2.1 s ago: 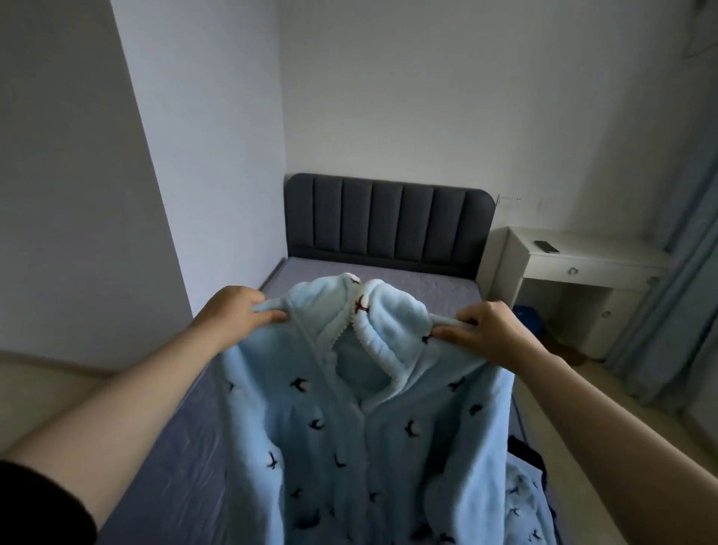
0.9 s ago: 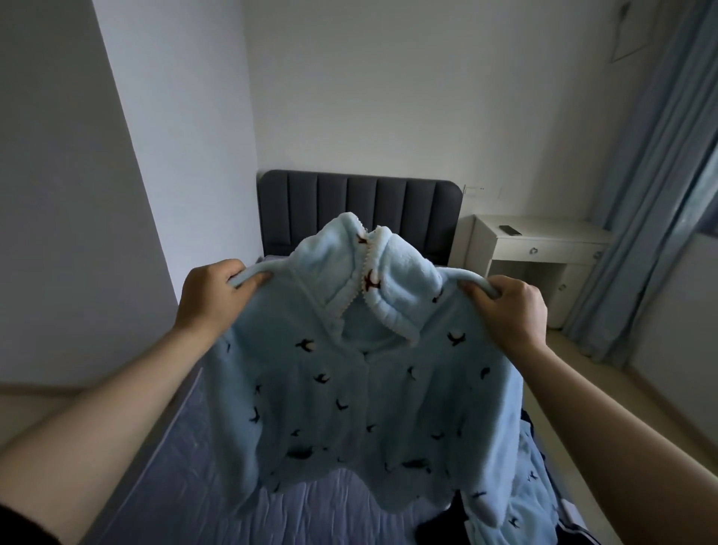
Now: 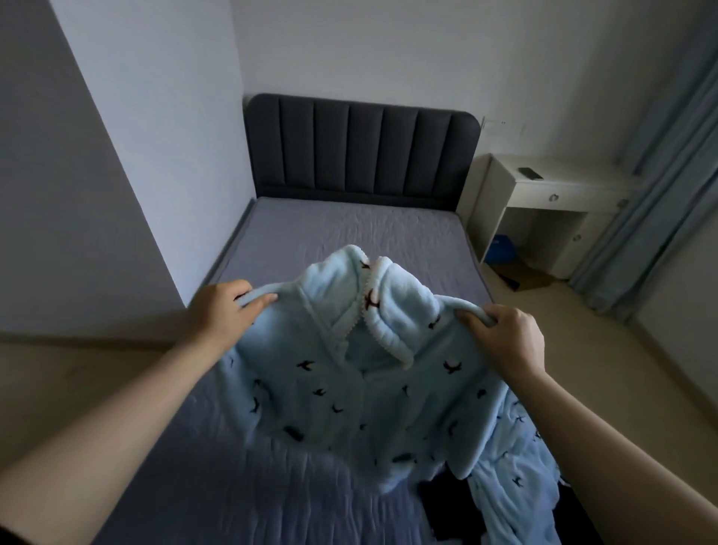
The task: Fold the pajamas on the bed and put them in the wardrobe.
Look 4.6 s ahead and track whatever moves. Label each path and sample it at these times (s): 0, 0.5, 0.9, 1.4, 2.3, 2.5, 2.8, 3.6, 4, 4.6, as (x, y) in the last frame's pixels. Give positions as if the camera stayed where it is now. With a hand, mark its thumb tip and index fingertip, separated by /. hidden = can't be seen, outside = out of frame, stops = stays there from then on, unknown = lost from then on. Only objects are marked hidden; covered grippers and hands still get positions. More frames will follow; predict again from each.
light blue fleece pajama top: (361, 393) (348, 428) (343, 491) (337, 425) (331, 464) (332, 466) (334, 467) (323, 472) stops
left hand: (274, 294)/(242, 314) (237, 341)/(190, 368) (248, 326)/(216, 341) (280, 338)/(278, 339) (281, 529)/(276, 520) (279, 544)/(265, 514) outside outside/(248, 544) outside outside
right hand: (463, 311)/(488, 338) (479, 359)/(507, 394) (447, 353)/(477, 379) (408, 356)/(407, 358) (357, 523)/(358, 513) (343, 539)/(344, 528) outside outside outside outside

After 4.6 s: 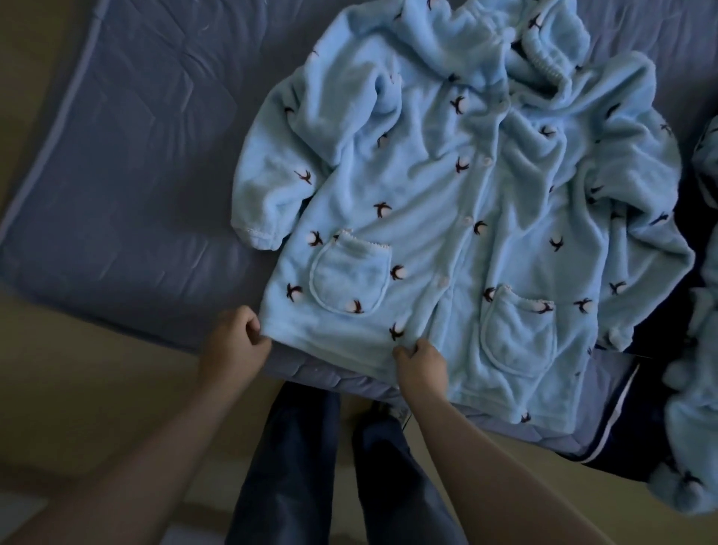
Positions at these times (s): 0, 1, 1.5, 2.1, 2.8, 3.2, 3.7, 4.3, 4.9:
light blue fleece pajama top: (462, 208) (458, 205) (463, 213) (460, 223) (460, 240) (460, 240) (461, 214) (490, 152) (489, 146)
left hand: (259, 341)/(252, 336) (441, 365)/(419, 349) (417, 367)/(396, 336) (415, 394)/(426, 374) (463, 298)/(470, 309) (501, 150)/(499, 141) (480, 65)/outside outside (538, 41)/(534, 20)
right hand: (404, 347)/(407, 354) (553, 424)/(561, 411) (558, 446)/(555, 458) (481, 406)/(483, 385) (580, 336)/(568, 324) (617, 169)/(614, 161) (574, 86)/(583, 70) (614, 9)/(622, 25) (630, 79)/(643, 83)

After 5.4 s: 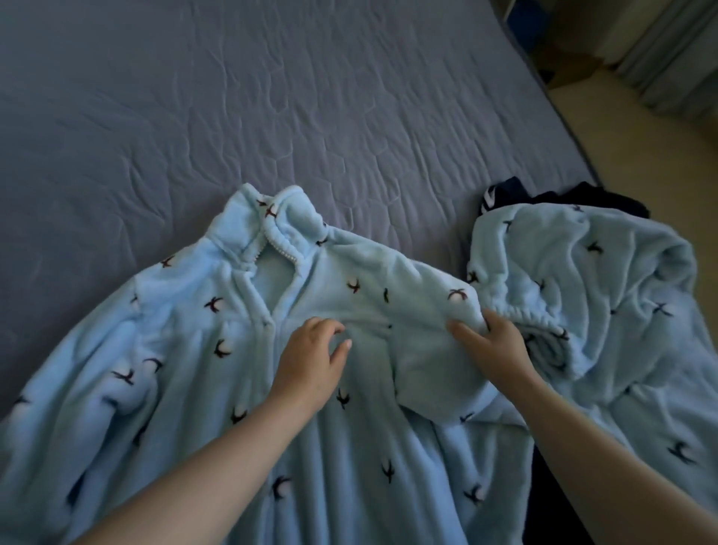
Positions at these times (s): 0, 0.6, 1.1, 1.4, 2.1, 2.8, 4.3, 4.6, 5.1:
light blue fleece pajama top: (264, 438) (274, 446) (302, 490) (317, 503) (278, 484) (323, 500) (466, 427) (486, 425) (594, 499)
left hand: (346, 336)/(341, 324) (408, 404)/(394, 392) (422, 455)/(407, 438) (442, 448)/(421, 430) (428, 478)/(422, 474) (496, 418)/(487, 414) (627, 379)/(603, 347) (628, 380)/(605, 347) (557, 392)/(542, 371)
right hand: (450, 322)/(458, 331) (520, 376)/(520, 362) (589, 400)/(597, 411) (611, 380)/(623, 371) (499, 480)/(522, 487) (651, 424)/(668, 408) outside outside outside

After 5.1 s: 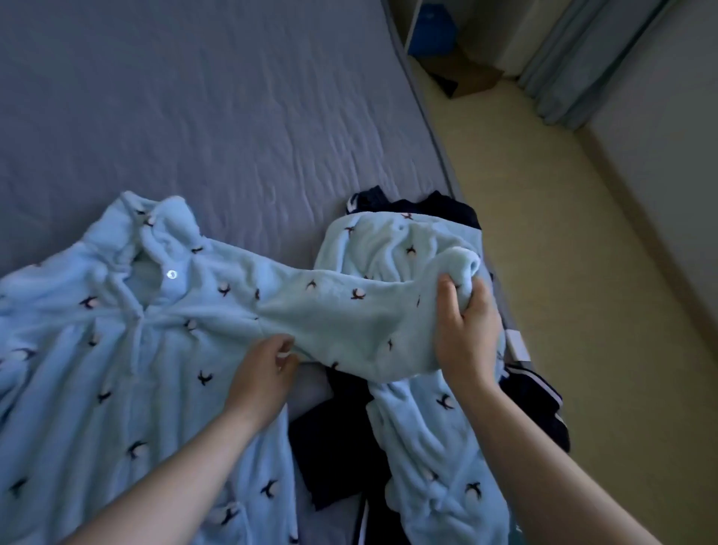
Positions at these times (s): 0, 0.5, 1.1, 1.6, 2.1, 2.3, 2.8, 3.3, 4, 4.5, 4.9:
light blue fleece pajama top: (135, 410) outside (11, 476) (83, 457) (74, 453) (43, 462) (77, 456) (47, 469) outside outside outside
left hand: (292, 355)/(291, 340) outside outside (43, 360)/(27, 381) (16, 387)/(9, 398) outside outside outside outside outside outside
right hand: (447, 278)/(443, 297) outside/(15, 336) (116, 385)/(128, 366) (159, 379)/(173, 353) (157, 392)/(156, 388) (161, 402)/(141, 396) (155, 405)/(161, 395) (31, 429)/(36, 420) outside outside outside

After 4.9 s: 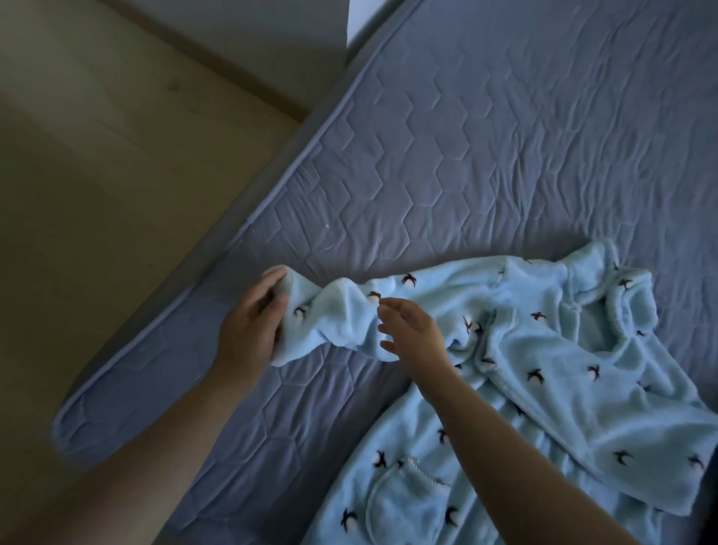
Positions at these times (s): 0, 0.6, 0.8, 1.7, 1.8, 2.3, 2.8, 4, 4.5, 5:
light blue fleece pajama top: (516, 433) (526, 437) (517, 435) (511, 405) (507, 405) (524, 399) (487, 380) (469, 358) (527, 395) (569, 449)
left hand: (280, 293)/(286, 266) (306, 387)/(303, 343) (334, 386)/(317, 331) (197, 214)/(210, 226) (218, 233)/(225, 253) (234, 251)/(221, 257) (255, 235)/(254, 227) (247, 219)/(227, 197) (397, 233)/(395, 203) (561, 365)/(569, 370)
right hand: (381, 305)/(379, 301) (363, 352)/(364, 335) (368, 350)/(360, 329) (337, 303)/(362, 264) (342, 309)/(365, 272) (381, 289)/(393, 263) (398, 265)/(399, 263) (344, 274)/(361, 262) (468, 300)/(461, 301) (645, 458)/(635, 463)

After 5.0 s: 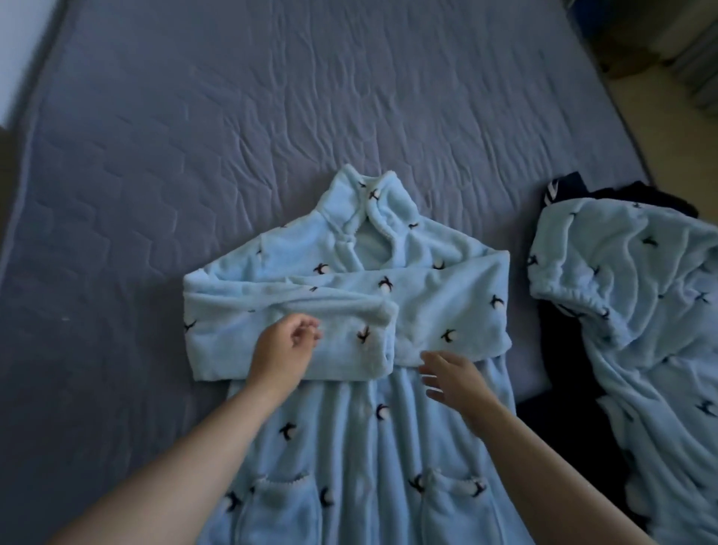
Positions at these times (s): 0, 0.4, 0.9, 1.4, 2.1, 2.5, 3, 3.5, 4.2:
light blue fleece pajama top: (365, 388) (375, 393) (349, 390) (374, 373) (378, 380) (381, 379) (380, 387) (381, 369) (375, 359)
left hand: (308, 328)/(319, 328) (257, 309)/(252, 283) (266, 315)/(231, 314) (331, 263)/(301, 275) (367, 309)/(343, 270) (360, 274)/(341, 279) (349, 271)/(335, 262) (344, 270)/(308, 224) (335, 234)/(320, 227)
right hand: (421, 354)/(417, 363) (374, 331)/(391, 336) (438, 315)/(433, 340) (523, 313)/(520, 340) (510, 317)/(509, 309) (507, 324)/(527, 293) (501, 337)/(527, 302) (466, 286)/(468, 251) (434, 253)/(446, 247)

